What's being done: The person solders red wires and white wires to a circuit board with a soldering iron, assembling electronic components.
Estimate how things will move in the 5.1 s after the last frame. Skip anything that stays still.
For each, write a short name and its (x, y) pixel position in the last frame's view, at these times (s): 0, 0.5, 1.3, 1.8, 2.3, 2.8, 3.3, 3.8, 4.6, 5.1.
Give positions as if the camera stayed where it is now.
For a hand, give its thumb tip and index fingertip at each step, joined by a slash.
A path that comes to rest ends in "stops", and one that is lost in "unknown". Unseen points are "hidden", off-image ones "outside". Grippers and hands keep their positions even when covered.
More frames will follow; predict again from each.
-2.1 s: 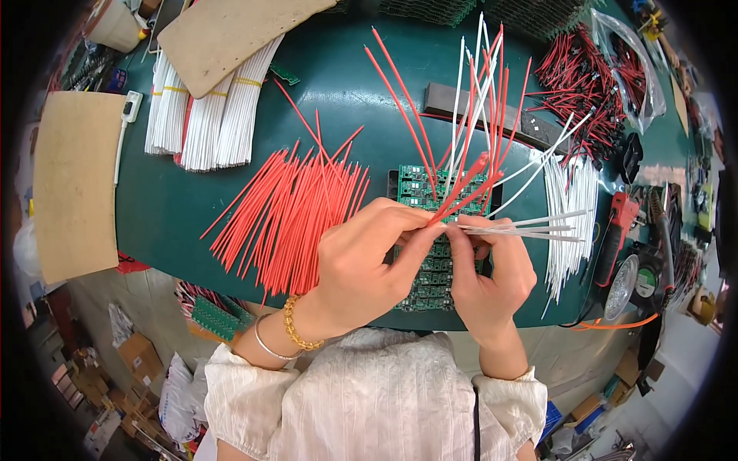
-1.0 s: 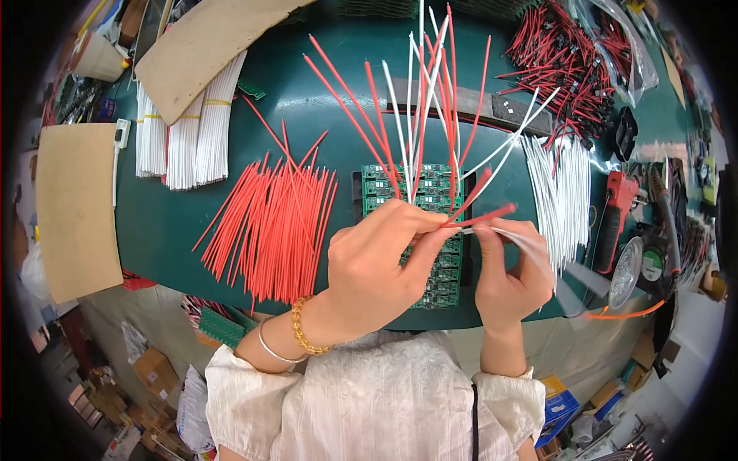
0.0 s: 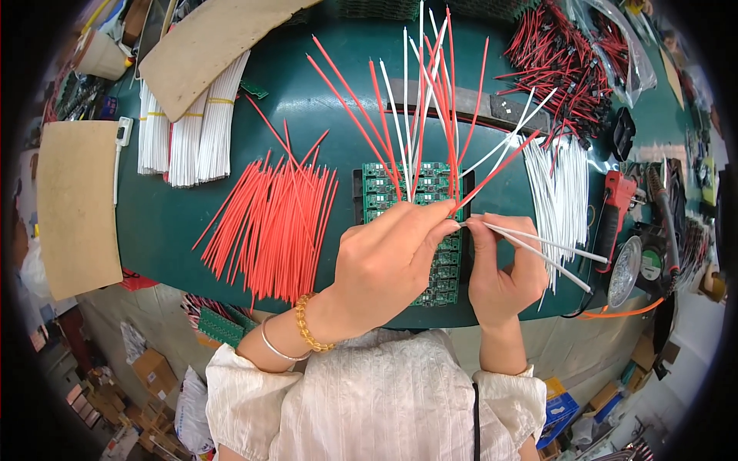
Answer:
red wire: (494, 174) (428, 156) (428, 156) (409, 146) (490, 159) (492, 131) (492, 131) (492, 131) (492, 131) hidden
white wire: (540, 240) (449, 139) (449, 139) (449, 139) (449, 139) (449, 139) (449, 139) hidden hidden hidden
white wire: (534, 252) (571, 209) (524, 186) (489, 171) (502, 223) (472, 220) (501, 141) stops
red and black connector lead: hidden hidden hidden hidden hidden hidden hidden (558, 134) (493, 191) (459, 146)
left hand: (450, 226)/(446, 208) (265, 215)/(263, 210) (419, 241)/(429, 208) (418, 241)/(435, 202) (421, 243)/(442, 197) (416, 241)/(437, 189) (398, 209)/(416, 153) (381, 220)/(420, 155) (443, 228)/(436, 218) (413, 166)/(410, 157)
right hand: (470, 220)/(482, 218) (532, 226)/(548, 216) (453, 206)/(464, 216) (481, 215)/(487, 221) (474, 224)/(478, 218) (463, 225)/(468, 223) (436, 216)/(437, 183) (573, 137)/(575, 143) (468, 219)/(481, 214) (453, 169)/(461, 166)

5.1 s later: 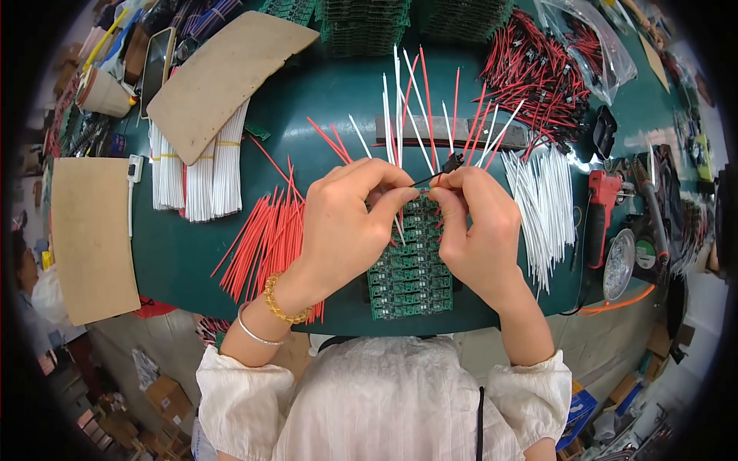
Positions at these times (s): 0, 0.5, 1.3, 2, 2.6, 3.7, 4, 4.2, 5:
red and black connector lead: (438, 173) (436, 171) (416, 133) stops
red and black connector lead: hidden hidden (524, 117) (563, 151) (483, 198) (425, 178) (422, 179) (410, 183) (413, 185)
left hand: (402, 192)/(399, 185) (403, 192)/(400, 187) (407, 176)/(391, 183) (446, 217)/(448, 206) (437, 237)/(435, 220) (403, 204)/(400, 195) (400, 209)/(399, 200) (403, 206)/(401, 199) (393, 208)/(393, 197)
right hand: (438, 192)/(444, 189) (437, 189)/(443, 187) (533, 117)/(542, 126) (573, 134)/(569, 139) (447, 220)/(451, 214) (431, 197)/(436, 195) stops

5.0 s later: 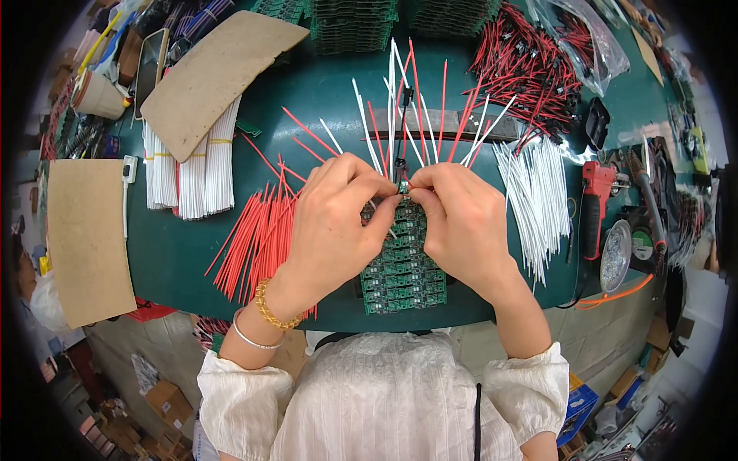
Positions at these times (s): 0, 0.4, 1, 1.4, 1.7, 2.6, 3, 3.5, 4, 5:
red and black connector lead: (402, 177) (402, 177) (407, 176) (390, 138) stops
red and black connector lead: hidden hidden hidden (532, 137) (531, 139) (435, 207) (421, 201) (413, 183) (412, 183) (381, 166)
left hand: (383, 202)/(383, 191) (383, 202)/(383, 191) (389, 200)/(388, 193) (392, 189)/(381, 193) (394, 187)/(388, 179) (445, 250)/(432, 206) (404, 224)/(401, 219) (393, 210)/(390, 203) (393, 210)/(390, 203) (407, 217)/(393, 217)
right hand: (418, 193)/(424, 188) (417, 191)/(423, 189) (419, 189)/(424, 189) (535, 125)/(539, 128) (538, 120)/(543, 131) (467, 285)/(470, 261) (427, 221)/(434, 216) (423, 204)/(429, 200) (423, 202)/(429, 198) (551, 133)/(549, 136)

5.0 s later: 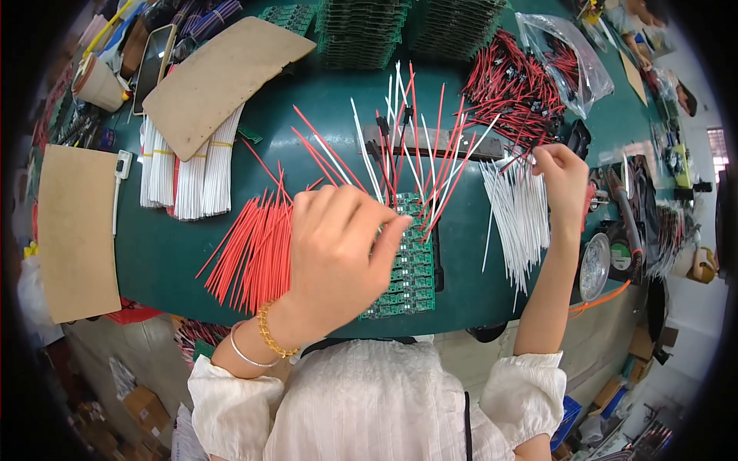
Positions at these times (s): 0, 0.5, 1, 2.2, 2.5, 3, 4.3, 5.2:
red and black connector lead: (521, 158) (438, 207) (416, 201) (390, 185) stops
red and black connector lead: hidden hidden hidden (516, 162) (439, 261) (401, 285) (400, 204) (400, 204)
left hand: (400, 227)/(387, 227) (420, 258)/(410, 253) (395, 230)/(389, 226) (392, 233)/(384, 231) (430, 285)/(427, 269) (386, 293)/(390, 282) (368, 248)/(361, 245) (252, 269)/(234, 248)
right hand: (535, 152)/(532, 155) (427, 245)/(433, 239) (418, 221)/(425, 217) (526, 139)/(530, 147) (441, 278)/(446, 273) (419, 273)/(417, 269) (446, 262)/(449, 256) (520, 232)/(527, 226)

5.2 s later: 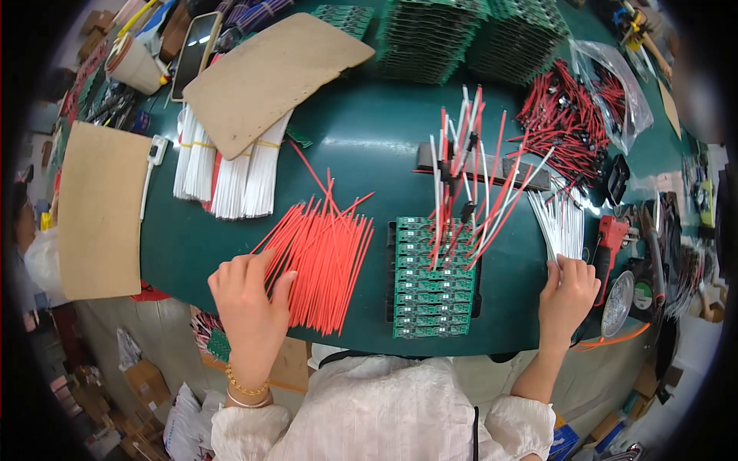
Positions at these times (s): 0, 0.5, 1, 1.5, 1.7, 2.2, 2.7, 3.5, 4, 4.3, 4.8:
red and black connector lead: hidden hidden hidden (559, 184) (552, 186) (549, 191) (524, 290) (417, 211) (421, 210) (421, 209) (424, 180)
left hand: (291, 274)/(275, 251) (357, 236)/(361, 207) (365, 246)/(370, 226) (370, 247)/(374, 232) (369, 248)/(373, 232) (388, 261)/(394, 244) (494, 321)/(501, 293) (400, 216)/(399, 213) (398, 216)/(399, 212) (398, 216)/(398, 213) (406, 213)/(399, 209)
right hand: (555, 265)/(561, 259) (552, 146)/(558, 145) (518, 102)/(545, 118) (562, 170)/(562, 190) (559, 167)/(563, 179) (557, 182)/(562, 188) (525, 280)/(532, 280) (433, 219)/(438, 217) (430, 218)/(436, 216) (428, 218)/(435, 214) (561, 190)/(566, 193)

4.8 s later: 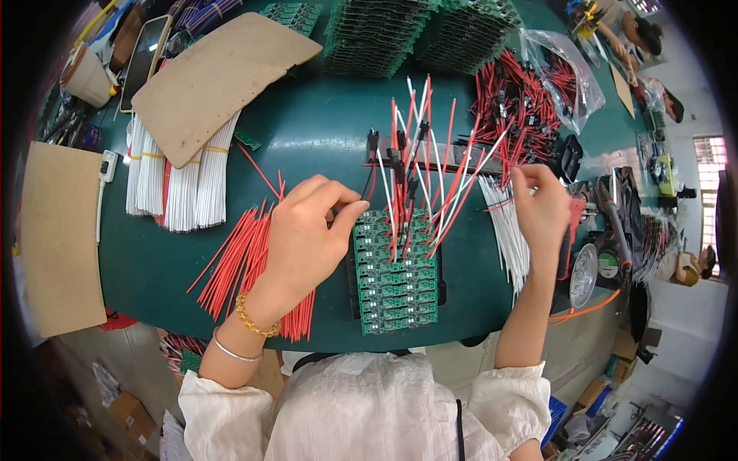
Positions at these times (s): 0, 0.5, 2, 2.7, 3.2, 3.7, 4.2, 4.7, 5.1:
red and black connector lead: hidden (504, 134) (362, 210) (364, 210) (370, 210) (366, 177) stops
red and black connector lead: hidden hidden hidden hidden hidden (494, 125) (518, 208) (410, 231) (385, 220)
left hand: (357, 206)/(349, 203) (345, 197)/(338, 197) (352, 232)/(348, 227) (350, 224)/(347, 218) (356, 222)/(352, 221) (357, 214)/(347, 214) (423, 286)/(425, 263) (377, 267)/(370, 259) (356, 246)/(351, 232)
right hand: (512, 169)/(518, 171) (502, 148)/(512, 141) (374, 239)/(376, 230) (381, 226)/(378, 219) (381, 228)/(378, 219) (499, 134)/(509, 147) (507, 222)/(508, 228) (393, 260)/(399, 254) (386, 234)/(388, 231)

